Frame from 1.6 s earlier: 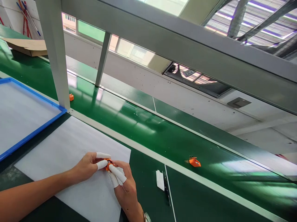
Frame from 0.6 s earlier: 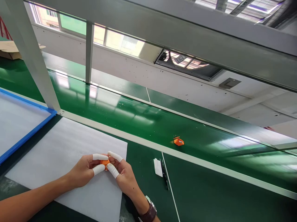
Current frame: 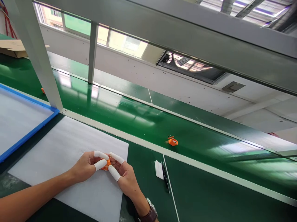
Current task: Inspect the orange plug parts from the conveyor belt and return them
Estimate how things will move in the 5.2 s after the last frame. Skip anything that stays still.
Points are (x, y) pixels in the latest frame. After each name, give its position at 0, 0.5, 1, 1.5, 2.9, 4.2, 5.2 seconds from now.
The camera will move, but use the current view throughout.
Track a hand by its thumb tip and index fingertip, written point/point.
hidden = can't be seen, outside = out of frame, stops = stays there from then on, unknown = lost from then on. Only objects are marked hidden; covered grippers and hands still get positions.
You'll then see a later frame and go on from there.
orange plug part: (106, 164) (104, 159) (98, 151) (96, 110) (76, 101) stops
orange plug part: (173, 142) (173, 142) (173, 142) (173, 142) (153, 132) (105, 167) (107, 164)
left hand: (107, 161)/(111, 159) (105, 167)/(109, 157) (106, 165)/(108, 155) (107, 116)/(104, 110) (141, 126)/(140, 124) (107, 163)/(113, 158) (108, 165)/(114, 157)
right hand: (109, 167)/(109, 154) (117, 160)/(114, 152) (116, 158)/(115, 157) (117, 158)/(115, 156) (117, 158)/(116, 155) (112, 170)/(111, 165) (112, 166)/(112, 155)

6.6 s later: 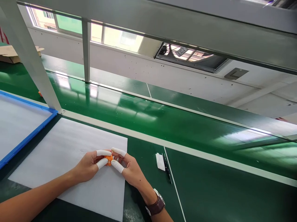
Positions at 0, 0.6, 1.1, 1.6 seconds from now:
orange plug part: (109, 159) (108, 159) (104, 149) (106, 112)
left hand: (109, 160)/(114, 154) (110, 166)/(113, 150) (105, 154)/(106, 144) (109, 115)/(107, 109)
right hand: (112, 161)/(110, 150) (115, 156)/(113, 148) (112, 158)/(110, 148) (113, 158)/(110, 150)

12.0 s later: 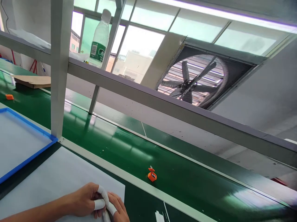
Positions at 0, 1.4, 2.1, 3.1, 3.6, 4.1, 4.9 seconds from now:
orange plug part: (152, 176) (137, 165) (93, 193) (98, 204) (96, 206) (93, 206) (88, 189)
left hand: (109, 205)/(109, 209) (142, 167)/(138, 165) (97, 197)/(101, 192) (94, 205)/(103, 203) (96, 208)/(104, 197) (97, 203)/(102, 195) (95, 202)/(96, 186)

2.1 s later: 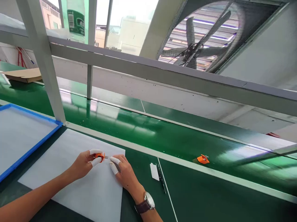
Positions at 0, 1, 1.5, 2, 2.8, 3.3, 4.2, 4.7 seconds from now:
orange plug part: (99, 157) (105, 165) (105, 167) (103, 168) (98, 159) (99, 122) (81, 117) (81, 117)
orange plug part: (203, 160) (203, 160) (203, 160) (203, 160) (203, 160) (203, 160) (203, 160) (126, 136)
left hand: (102, 158)/(105, 155) (100, 163)/(107, 161) (102, 164)/(108, 158) (102, 162)/(106, 158) (101, 162)/(101, 153) (106, 123)/(104, 121) (149, 141)/(148, 138) (154, 147)/(149, 143)
right hand: (113, 163)/(109, 159) (106, 168)/(102, 159) (105, 166)/(105, 156) (109, 164)/(109, 154) (114, 160)/(111, 157) (115, 160)/(112, 158) (115, 166)/(112, 159) (113, 162)/(111, 159)

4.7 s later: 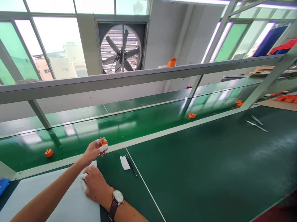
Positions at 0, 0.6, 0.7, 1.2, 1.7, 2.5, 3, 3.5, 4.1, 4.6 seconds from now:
orange plug part: (104, 146) (58, 193) (56, 195) (58, 196) (56, 195) (61, 193) (63, 190) (61, 191) (62, 171) (61, 150)
left hand: (109, 145)/(108, 144) (70, 195)/(74, 180) (69, 196)/(73, 182) (69, 196)/(72, 191) (67, 192)/(73, 185) (68, 197)/(75, 183) (70, 197)/(76, 185) (68, 194)/(73, 183) (70, 171)/(70, 165) (66, 149)/(64, 146)
right hand: (86, 184)/(83, 182) (73, 188)/(70, 181) (72, 194)/(68, 186) (76, 190)/(70, 184) (73, 195)/(63, 189) (72, 192)/(74, 180) (72, 193)/(73, 182) (83, 180)/(77, 177) (83, 183)/(77, 183) (87, 182)/(78, 184)

